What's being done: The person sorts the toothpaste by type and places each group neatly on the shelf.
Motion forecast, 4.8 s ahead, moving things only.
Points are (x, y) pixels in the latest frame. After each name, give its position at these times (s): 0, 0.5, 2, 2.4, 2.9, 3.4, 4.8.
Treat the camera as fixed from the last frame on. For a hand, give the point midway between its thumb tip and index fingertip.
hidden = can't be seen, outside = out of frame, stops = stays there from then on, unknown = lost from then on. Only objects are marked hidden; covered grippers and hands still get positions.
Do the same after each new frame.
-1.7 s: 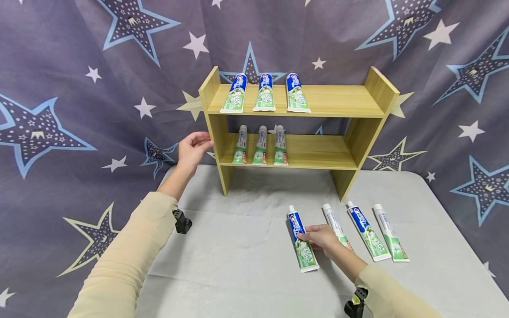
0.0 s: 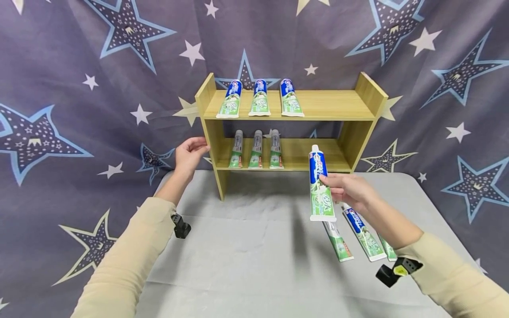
blue and green toothpaste tube: (320, 185) (326, 161) (322, 98) stops
right hand: (313, 178) (319, 154) (324, 93) (323, 94) (322, 95) (322, 93) (334, 188)

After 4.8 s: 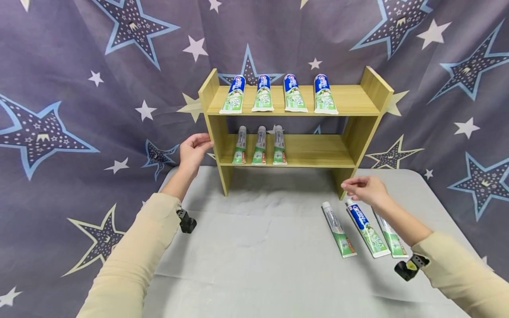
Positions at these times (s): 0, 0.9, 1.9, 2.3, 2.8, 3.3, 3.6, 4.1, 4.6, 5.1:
white and green toothpaste tube: (338, 230) (338, 230) (338, 230) (336, 231) (332, 232) (322, 233) (318, 228) (319, 213) (320, 197) (313, 180)
right hand: (337, 185) (333, 225) (332, 227) (329, 228) (325, 228) (314, 228) (310, 224) (311, 209) (313, 192) (304, 176)

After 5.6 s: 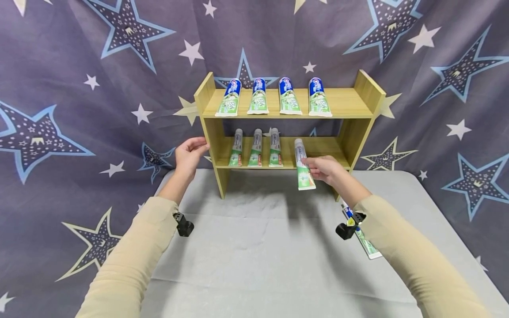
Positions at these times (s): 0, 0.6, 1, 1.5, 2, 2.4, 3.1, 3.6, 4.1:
white and green toothpaste tube: (303, 164) (300, 152) (297, 149) stops
right hand: (297, 162) (296, 150) (293, 147) (288, 144) (295, 146) (309, 152) (334, 191) (351, 212) (355, 220)

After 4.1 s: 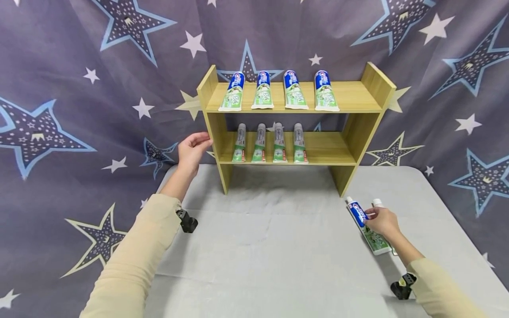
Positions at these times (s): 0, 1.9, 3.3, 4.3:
blue and green toothpaste tube: (367, 226) (358, 221) (366, 192) (374, 152)
right hand: (359, 217) (350, 214) (357, 183) (365, 141)

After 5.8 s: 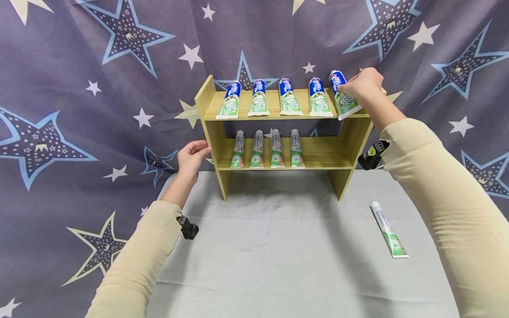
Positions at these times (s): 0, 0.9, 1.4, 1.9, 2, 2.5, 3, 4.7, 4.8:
right hand: (336, 88) (339, 82) (352, 122) (355, 174) (357, 181) (366, 202) (374, 215) unknown

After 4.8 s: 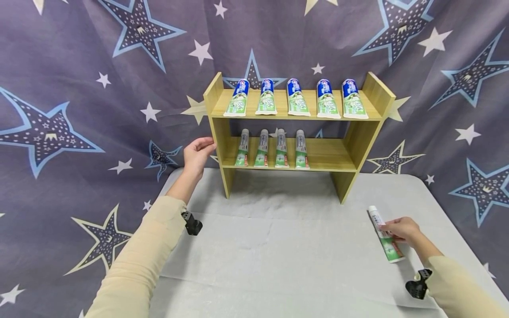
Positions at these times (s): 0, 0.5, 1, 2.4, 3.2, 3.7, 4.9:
white and green toothpaste tube: (385, 234) (374, 236) (360, 233) (351, 207) (342, 181) (333, 167) (322, 150)
right hand: (377, 228) (362, 229) (349, 226) (340, 199) (332, 176) (324, 161) (322, 144)

